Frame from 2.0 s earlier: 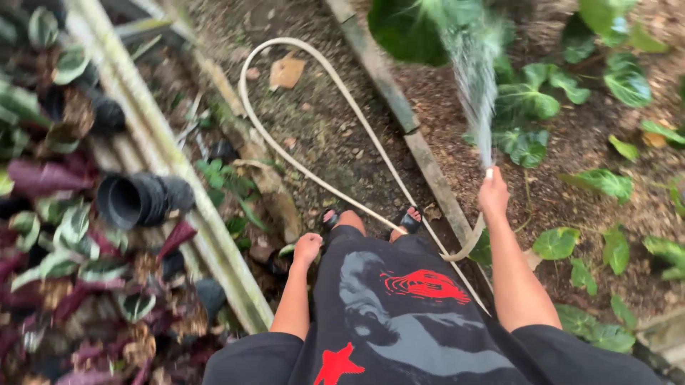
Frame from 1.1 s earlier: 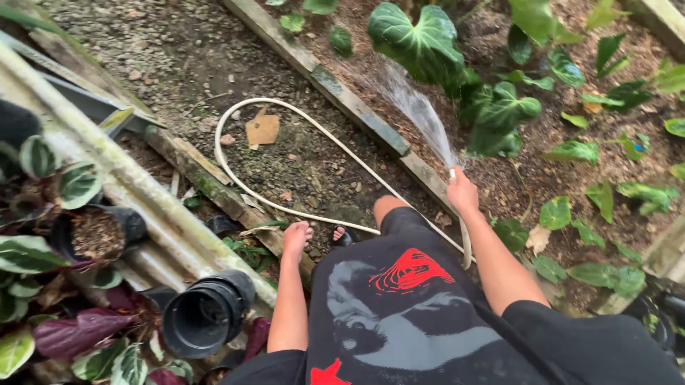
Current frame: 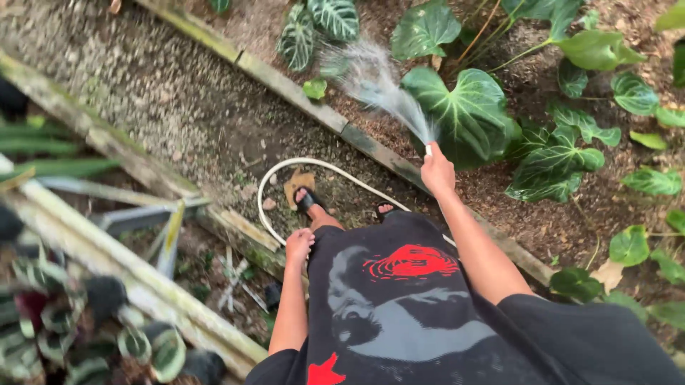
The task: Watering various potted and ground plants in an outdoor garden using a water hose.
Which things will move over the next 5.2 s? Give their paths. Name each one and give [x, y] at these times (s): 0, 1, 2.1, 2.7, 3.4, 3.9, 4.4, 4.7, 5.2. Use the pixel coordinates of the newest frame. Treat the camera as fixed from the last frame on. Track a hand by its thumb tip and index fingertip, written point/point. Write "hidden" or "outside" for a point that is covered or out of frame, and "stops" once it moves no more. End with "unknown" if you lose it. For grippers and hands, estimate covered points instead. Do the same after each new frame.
white garden hose: [359, 183] [349, 157] [372, 192] [355, 186] [342, 174] [337, 177] [331, 184] [327, 185] [315, 167]
left hand: [308, 231]/[311, 229] [317, 77]/[326, 80] [221, 173]/[229, 171] [222, 170]/[228, 169] [218, 172]/[223, 173] [211, 168]/[217, 169] stops
right hand: [426, 158]/[428, 143] [315, 129]/[323, 113] [347, 140]/[355, 127] [322, 154]/[331, 139] [308, 152]/[316, 139] [307, 148]/[315, 137] [312, 118]/[320, 106] [305, 112]/[311, 99] [337, 115]/[352, 104]

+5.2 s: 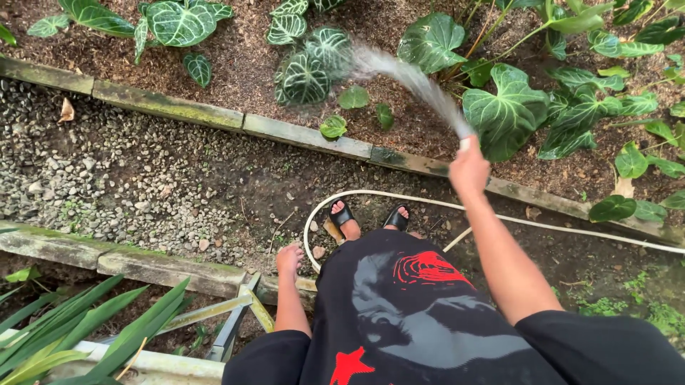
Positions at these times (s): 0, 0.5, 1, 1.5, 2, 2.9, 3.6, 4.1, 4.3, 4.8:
white garden hose: [455, 206] [508, 216] [526, 236] [539, 250] [565, 244] [619, 241] [607, 241] [552, 229] [537, 225] [469, 222]
left hand: [295, 244]/[298, 242] [294, 244]/[297, 243] [290, 236]/[293, 236] [296, 232]/[300, 230] [294, 231]/[297, 229] [311, 232]/[313, 231] [326, 265]/[331, 266] [330, 251]/[332, 248] [329, 259]/[331, 258] [311, 272]/[312, 270]
right hand: [462, 151]/[471, 136] [519, 131]/[523, 117] [601, 142]/[601, 130] [638, 157]/[642, 144] [662, 144]/[662, 131] [675, 127]/[673, 112] [638, 140]/[637, 126] [556, 153]/[555, 138] [533, 153]/[531, 137] [429, 148]/[426, 130]

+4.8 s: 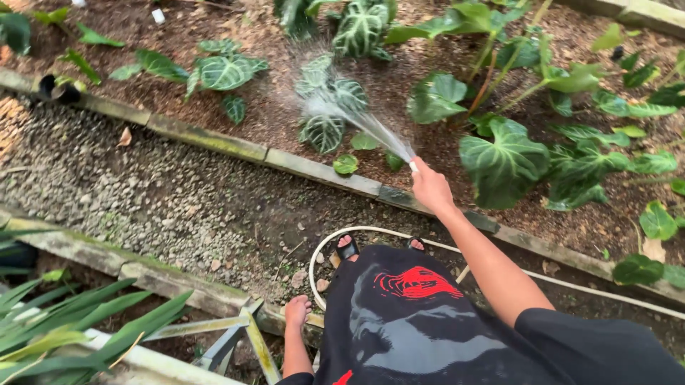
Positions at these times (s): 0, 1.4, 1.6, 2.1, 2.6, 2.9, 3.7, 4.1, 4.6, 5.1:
white garden hose: [449, 248] [316, 165] [314, 159] [316, 139] [263, 116] [226, 107] [210, 114] [254, 143] [240, 138] [241, 137]
left hand: [306, 294]/[308, 292] [161, 219]/[167, 219] [176, 233]/[183, 233] [159, 181]/[164, 186] [129, 174]/[136, 177] [106, 164]/[118, 164] [109, 151]/[117, 154] [109, 152]/[118, 154] [115, 161]/[123, 162] [112, 159]/[117, 161]
right hand: [413, 176]/[411, 161] [301, 93]/[303, 83] [301, 87]/[304, 79] [281, 74]/[286, 65] [241, 65]/[249, 56] [212, 65]/[222, 53] [188, 59]/[197, 49] [252, 69]/[260, 63] [277, 64]/[285, 59] [271, 63]/[282, 55]

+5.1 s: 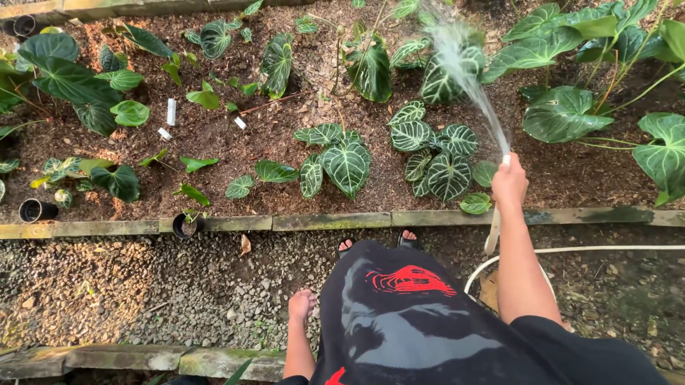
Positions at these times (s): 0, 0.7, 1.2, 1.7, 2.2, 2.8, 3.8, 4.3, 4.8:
white garden hose: [491, 244] [506, 244] [484, 250] [482, 252] [557, 263] [501, 230] [453, 285] [335, 239] [171, 225]
left hand: [310, 288]/[314, 288] [312, 290]/[317, 289] [313, 296]/[318, 295] [316, 305]/[321, 306] [319, 316]/[326, 317] [383, 234]/[387, 226] unknown
right hand: [502, 164]/[505, 152] [404, 197]/[400, 180] [376, 223]/[367, 211] [376, 221]/[368, 208] [369, 215]/[361, 202] [350, 197]/[348, 185] [462, 288]/[467, 286] [387, 293]/[403, 298] [218, 251]/[230, 248]

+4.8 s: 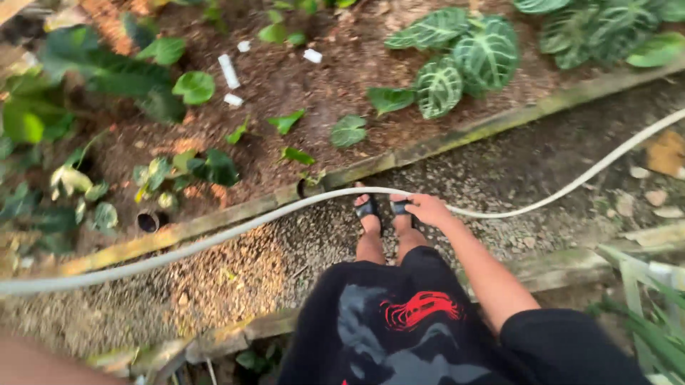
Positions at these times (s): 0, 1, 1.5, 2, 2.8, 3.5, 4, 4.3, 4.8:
white garden hose: [375, 190] [222, 313] [245, 294] [269, 285] [362, 293] [385, 297] [374, 298] [370, 294] [320, 289]
left hand: outside [157, 287]/[157, 279] [212, 252]/[210, 248] [204, 213]/[214, 210] [264, 333]/[272, 332] [258, 332]/[263, 331] [256, 328]/[261, 328] [261, 332]/[265, 331] [259, 325]/[264, 324]
right hand: [405, 203]/[409, 196] [174, 216]/[173, 220] [190, 229]/[191, 219] [214, 228]/[213, 222] [301, 233]/[303, 239] [352, 215]/[355, 220] [328, 224]/[333, 229] [319, 226]/[323, 228] [277, 208]/[276, 206]

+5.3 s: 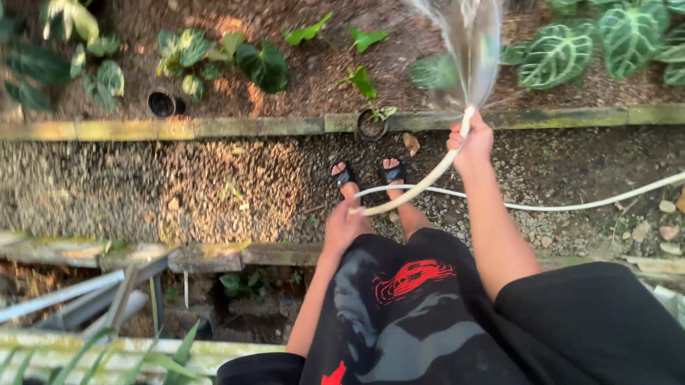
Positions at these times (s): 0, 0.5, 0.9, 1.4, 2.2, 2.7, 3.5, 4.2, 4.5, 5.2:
white garden hose: [407, 196] [468, 182] [496, 188] [464, 189] [449, 170] [448, 181] [429, 166] [426, 170] stops
left hand: [360, 211]/[354, 199] [460, 195]/[459, 183] [492, 193]/[494, 173] [310, 218]/[307, 232] [315, 209]/[317, 212] [363, 131]/[370, 139] [276, 128]/[274, 137] [267, 139]/[270, 150] [272, 138]/[276, 147] [277, 140]/[280, 146]
right hand: [471, 114]/[467, 104] [549, 117]/[546, 103] [600, 121]/[596, 112] [590, 126]/[587, 116] [559, 103]/[555, 96] [539, 119]/[541, 104] [535, 119]/[536, 107] [529, 128]/[529, 118] [517, 127]/[521, 113] [506, 122]/[512, 109]

